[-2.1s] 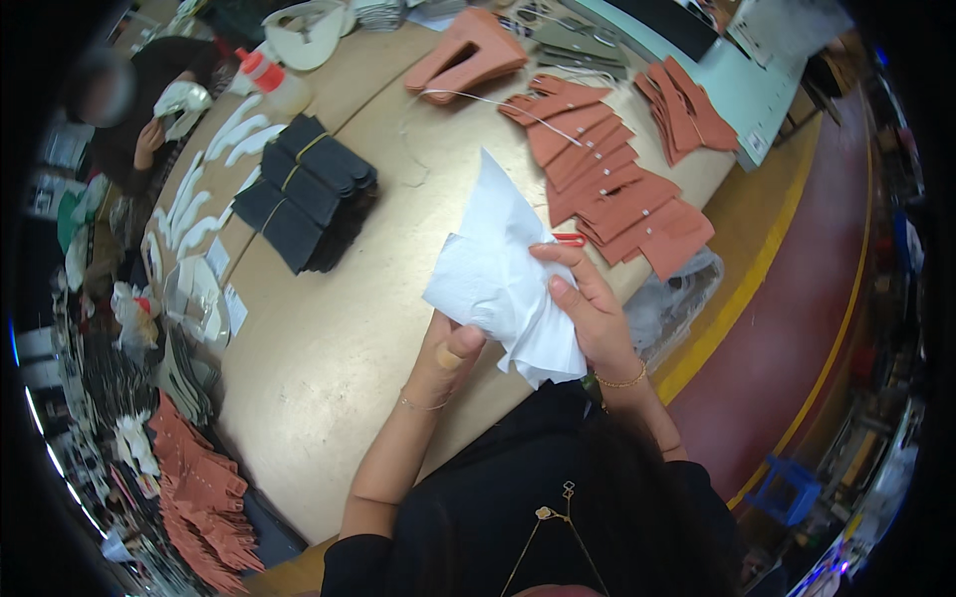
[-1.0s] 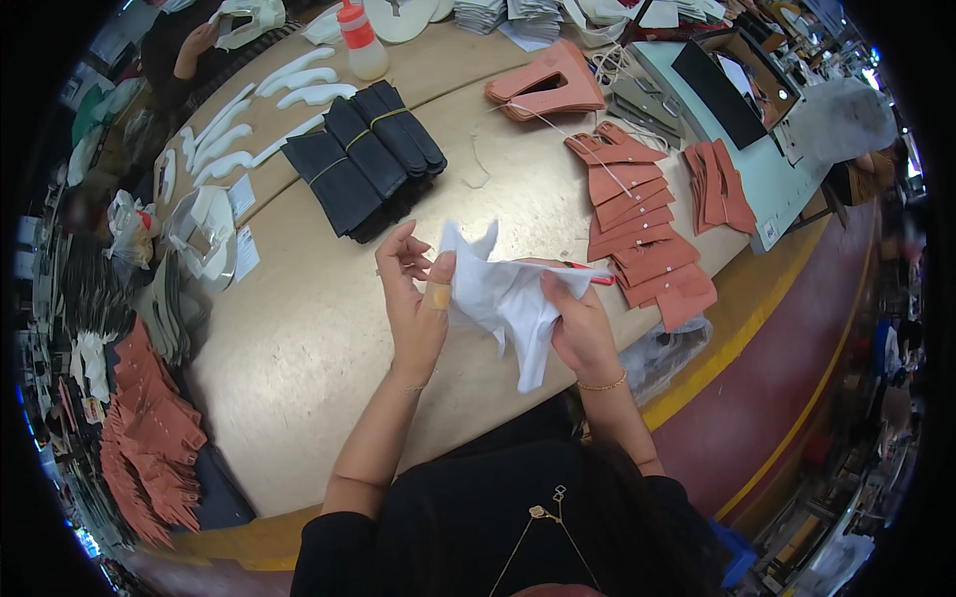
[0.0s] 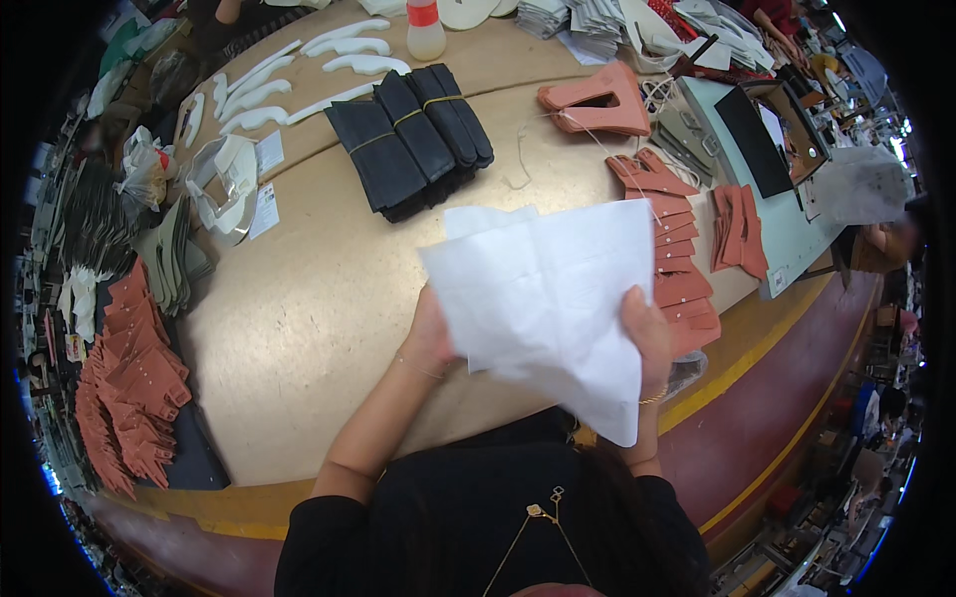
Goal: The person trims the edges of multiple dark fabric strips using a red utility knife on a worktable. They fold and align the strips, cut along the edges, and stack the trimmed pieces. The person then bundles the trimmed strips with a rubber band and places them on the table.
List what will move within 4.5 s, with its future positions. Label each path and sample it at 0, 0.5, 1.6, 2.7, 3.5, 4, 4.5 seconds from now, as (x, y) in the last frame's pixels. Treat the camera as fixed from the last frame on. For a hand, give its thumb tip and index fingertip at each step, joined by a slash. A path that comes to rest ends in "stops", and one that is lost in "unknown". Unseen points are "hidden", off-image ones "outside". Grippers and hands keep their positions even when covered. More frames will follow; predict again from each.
white tissue paper: (545, 303) (524, 291) (522, 286) (517, 298) (525, 317) (536, 343) (545, 334)
left hand: (459, 257)/(494, 250) (443, 246)/(507, 244) (480, 304)/(471, 264) (474, 280)/(494, 251) (501, 313)/(493, 287) (502, 306)/(521, 308) (542, 328)/(541, 312)
right hand: (625, 279)/(600, 261) (585, 246)/(569, 248) (571, 308)/(576, 277) (481, 370)/(499, 316) (541, 324)/(528, 305) (560, 346)/(544, 331) (576, 364)/(576, 332)

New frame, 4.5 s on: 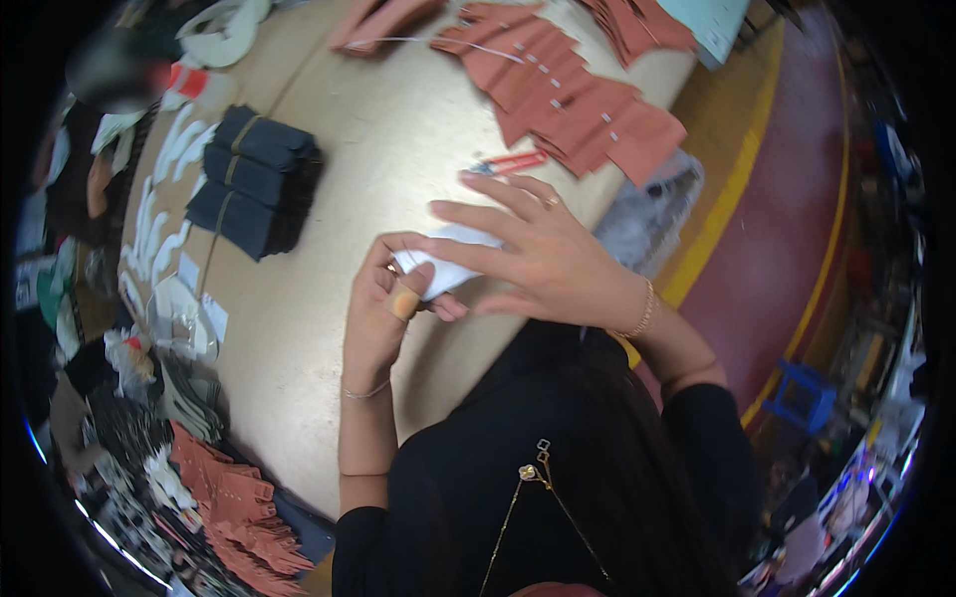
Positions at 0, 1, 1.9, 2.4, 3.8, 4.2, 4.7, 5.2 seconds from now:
white tissue paper: (445, 263) (599, 337) (622, 312) (623, 320) hidden hidden hidden hidden
small black drawstring pouch: hidden hidden hidden hidden (471, 229) (337, 328) (311, 338) (300, 398)
left hand: (432, 262)/(430, 242) (569, 342)/(553, 339) (607, 359)/(606, 347) (593, 344)/(569, 338) (465, 242)/(445, 216) (303, 335)/(309, 330) (331, 361)/(318, 348) (313, 409)/(259, 391)
right hand: (492, 274)/(462, 244) (609, 345)/(598, 324) (625, 320)/(627, 310) (627, 329)/(623, 311) (567, 249)/(558, 243) (338, 321)/(294, 251) (295, 317)/(277, 292) (264, 365)/(259, 361)

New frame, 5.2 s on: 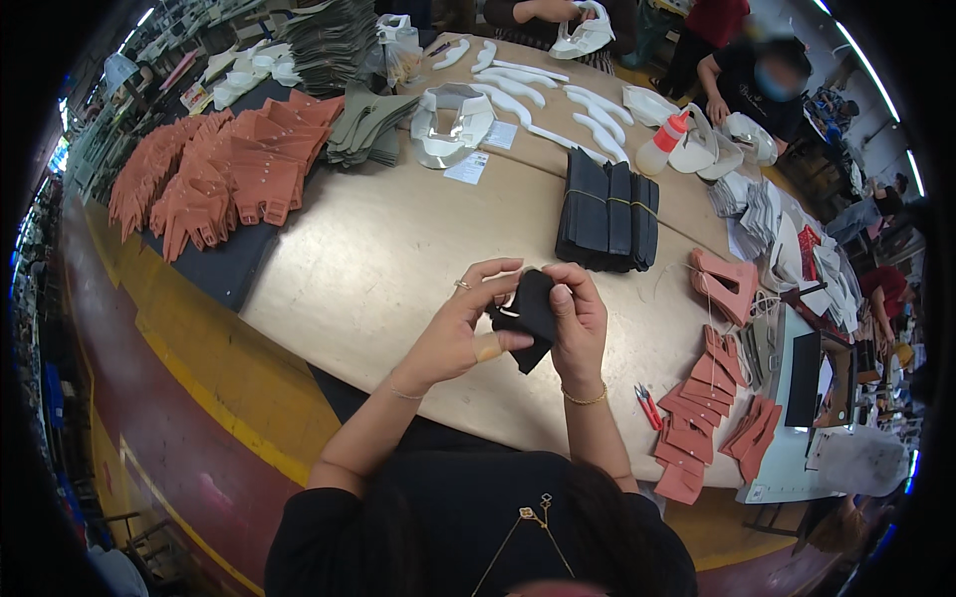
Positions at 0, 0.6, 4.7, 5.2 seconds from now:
small black drawstring pouch: (526, 316) (461, 299) hidden hidden
left hand: (526, 333)/(523, 274) (457, 266)/(448, 285) (381, 416)/(398, 374) (342, 432)/(351, 393)
right hand: (555, 285)/(549, 275) (477, 310)/(498, 287) unknown

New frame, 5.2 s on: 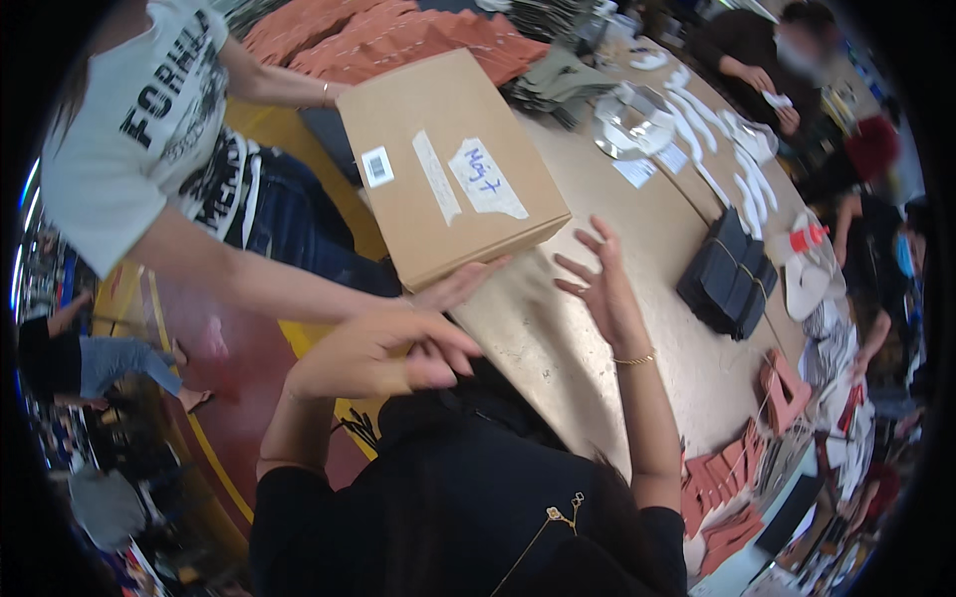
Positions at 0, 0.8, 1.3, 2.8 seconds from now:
cardboard box labeled "Máy 7": (448, 161) (624, 212) (685, 395) (656, 373)
left hand: (437, 381)/(464, 339) (572, 417)/(593, 304) (590, 448)/(615, 349) (710, 238)/(689, 176)
right hand: (611, 235)/(591, 219) (702, 240)/(693, 226) (738, 449)/(722, 426) (654, 420)/(657, 412)

